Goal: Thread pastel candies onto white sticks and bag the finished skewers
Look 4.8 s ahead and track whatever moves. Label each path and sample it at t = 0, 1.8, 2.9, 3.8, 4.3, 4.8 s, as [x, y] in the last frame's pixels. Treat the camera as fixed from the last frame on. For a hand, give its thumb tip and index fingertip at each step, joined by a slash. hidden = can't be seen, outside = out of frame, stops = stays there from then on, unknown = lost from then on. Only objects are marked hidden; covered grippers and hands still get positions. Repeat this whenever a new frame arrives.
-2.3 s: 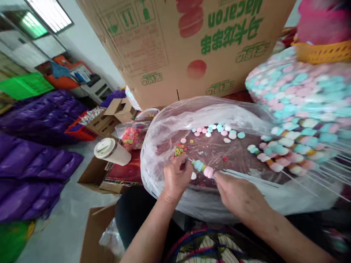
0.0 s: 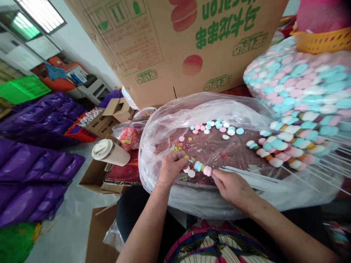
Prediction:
pastel candy skewer: [203, 169] [190, 168] [202, 174] [195, 170] [192, 168] [199, 168]
white marshmallow candy: [191, 174] hidden [183, 161] [183, 161] [185, 160] [193, 158]
right hand: [214, 175]/[215, 183] [192, 172]/[191, 174] [214, 181]/[211, 185] [207, 177]/[204, 182] [201, 180]/[194, 178] [215, 180]/[207, 173]

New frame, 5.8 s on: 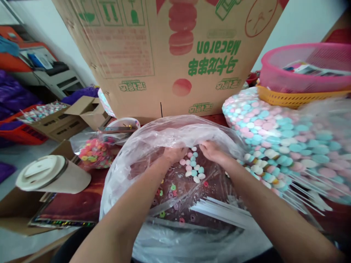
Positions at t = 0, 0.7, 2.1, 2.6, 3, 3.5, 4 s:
clear plastic bag liner: [184, 186] [200, 197] [197, 214] [208, 208] stops
white stick with candies: hidden hidden hidden hidden [202, 176] [199, 186] [202, 210]
white marshmallow candy: hidden hidden hidden hidden [177, 181] [186, 194] [184, 196]
left hand: [186, 150]/[188, 150] [149, 183]/[147, 172] [157, 163]/[159, 152] [181, 184]/[183, 180] [175, 186]/[178, 181] [190, 200]/[187, 196] [191, 205]/[189, 192]
right hand: [198, 147]/[197, 150] [179, 153]/[181, 156] [201, 159]/[202, 165] [235, 208]/[239, 217] [199, 178]/[198, 182] [190, 191]/[185, 192] [186, 194]/[184, 191]

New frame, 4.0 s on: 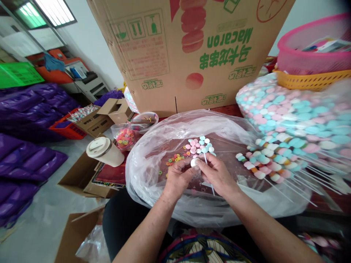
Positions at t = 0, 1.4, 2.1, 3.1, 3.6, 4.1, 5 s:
white stick with candies: [209, 172] [197, 178] [199, 171] [195, 174] [203, 154] [205, 154] [199, 164]
white marshmallow candy: [194, 162] [194, 176] [200, 172] [196, 174] [203, 155] [205, 154] [201, 167]
left hand: [200, 167]/[199, 161] [192, 181]/[195, 174] [184, 160]/[183, 155] [188, 165]/[186, 167] [195, 156]/[197, 158] [192, 157]/[192, 157] [187, 157]/[184, 155]
right hand: [195, 160]/[195, 162] [207, 185]/[201, 186] [206, 176]/[206, 183] [203, 182]/[200, 185] [207, 157]/[206, 161] [204, 158]/[205, 162] [203, 172]/[208, 183]

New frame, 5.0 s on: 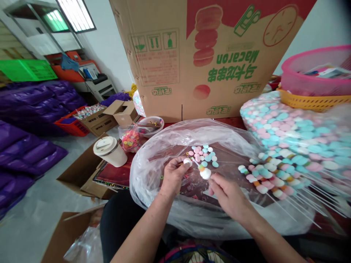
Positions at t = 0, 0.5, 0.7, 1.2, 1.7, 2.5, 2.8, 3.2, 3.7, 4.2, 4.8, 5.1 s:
white stick with candies: [203, 171] [201, 177] [202, 178] [198, 176] [197, 177] [190, 181] [211, 172] [201, 176] [201, 183] [203, 184] [207, 174] [202, 178]
white marshmallow candy: [206, 174] [203, 179] [204, 180] [199, 178] [197, 177] [191, 185] [214, 175] [204, 179] [204, 186] [206, 188] [210, 178] [206, 181]
pink marshmallow candy: [188, 161] [189, 163] [189, 164] [191, 166] [190, 167] [188, 177] [208, 169] [198, 173] [197, 180] [199, 181] [204, 170] [199, 175]
left hand: [192, 163]/[188, 161] [192, 166]/[189, 161] [190, 169]/[190, 162] [190, 171]/[191, 165] [189, 171]/[192, 163] [191, 167]/[191, 175] [191, 159]/[191, 157] [190, 164]/[188, 167] [191, 168]/[189, 168] [194, 166]/[194, 168] [187, 160]/[186, 158] [187, 164]/[189, 163]
right hand: [207, 179]/[211, 190] [210, 186]/[209, 194] [211, 189]/[209, 194] [204, 191]/[201, 191] [204, 188]/[200, 190] [197, 193]/[191, 195] [214, 181]/[212, 186] [209, 185]/[206, 189] [210, 193]/[208, 198] [214, 195]/[211, 198] [212, 183]/[213, 193] [210, 186]/[208, 192]

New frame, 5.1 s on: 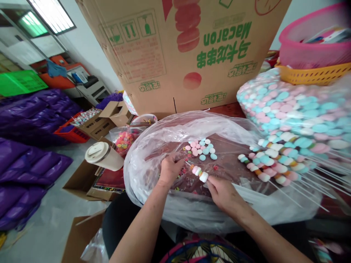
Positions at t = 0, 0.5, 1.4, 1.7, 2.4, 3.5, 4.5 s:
white stick with candies: [200, 174] [201, 175] [202, 178] [209, 154] [197, 158] [207, 179] [195, 178]
white marshmallow candy: [204, 177] [205, 179] [206, 181] [212, 157] [199, 162] [214, 183] [200, 182]
pink marshmallow candy: [197, 171] [198, 172] [198, 175] [206, 151] [195, 154] [203, 175] [192, 174]
left hand: [183, 162]/[185, 160] [187, 169]/[190, 165] [190, 168]/[186, 157] [194, 153]/[194, 151] [195, 164]/[193, 160] [187, 166]/[185, 162] [180, 160]/[182, 162]
right hand: [208, 182]/[207, 188] [210, 186]/[208, 189] [211, 189]/[209, 192] [209, 164]/[207, 166] [195, 168]/[193, 167] [219, 191]/[220, 200] [206, 189]/[204, 197]

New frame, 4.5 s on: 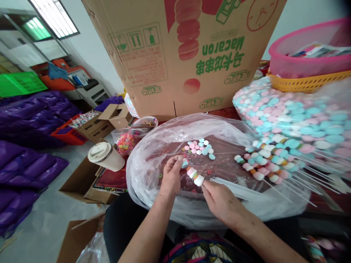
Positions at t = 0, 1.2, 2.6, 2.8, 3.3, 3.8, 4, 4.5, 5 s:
white stick with candies: [194, 175] [278, 154] hidden hidden hidden hidden hidden hidden hidden
white stick: hidden hidden [199, 161] [197, 169] [201, 164] [197, 170] [194, 171] [198, 175] [197, 177]
white marshmallow candy: hidden hidden [194, 162] [188, 166] [184, 165] [186, 164] [188, 166] [192, 168] [192, 173]
left hand: [181, 158]/[182, 160] [190, 165]/[188, 162] [197, 165]/[201, 160] [196, 169]/[199, 166] [189, 166]/[186, 162] [187, 167]/[186, 161] [188, 170]/[189, 163] [191, 173]/[194, 166] [189, 163]/[193, 168]
right hand: [205, 187]/[203, 195] [288, 168]/[285, 170] [199, 166]/[196, 167] [197, 170]/[193, 169] [204, 172]/[196, 166] [207, 178]/[200, 172] [203, 179]/[198, 175] [205, 180]/[201, 177] [203, 183]/[198, 182]

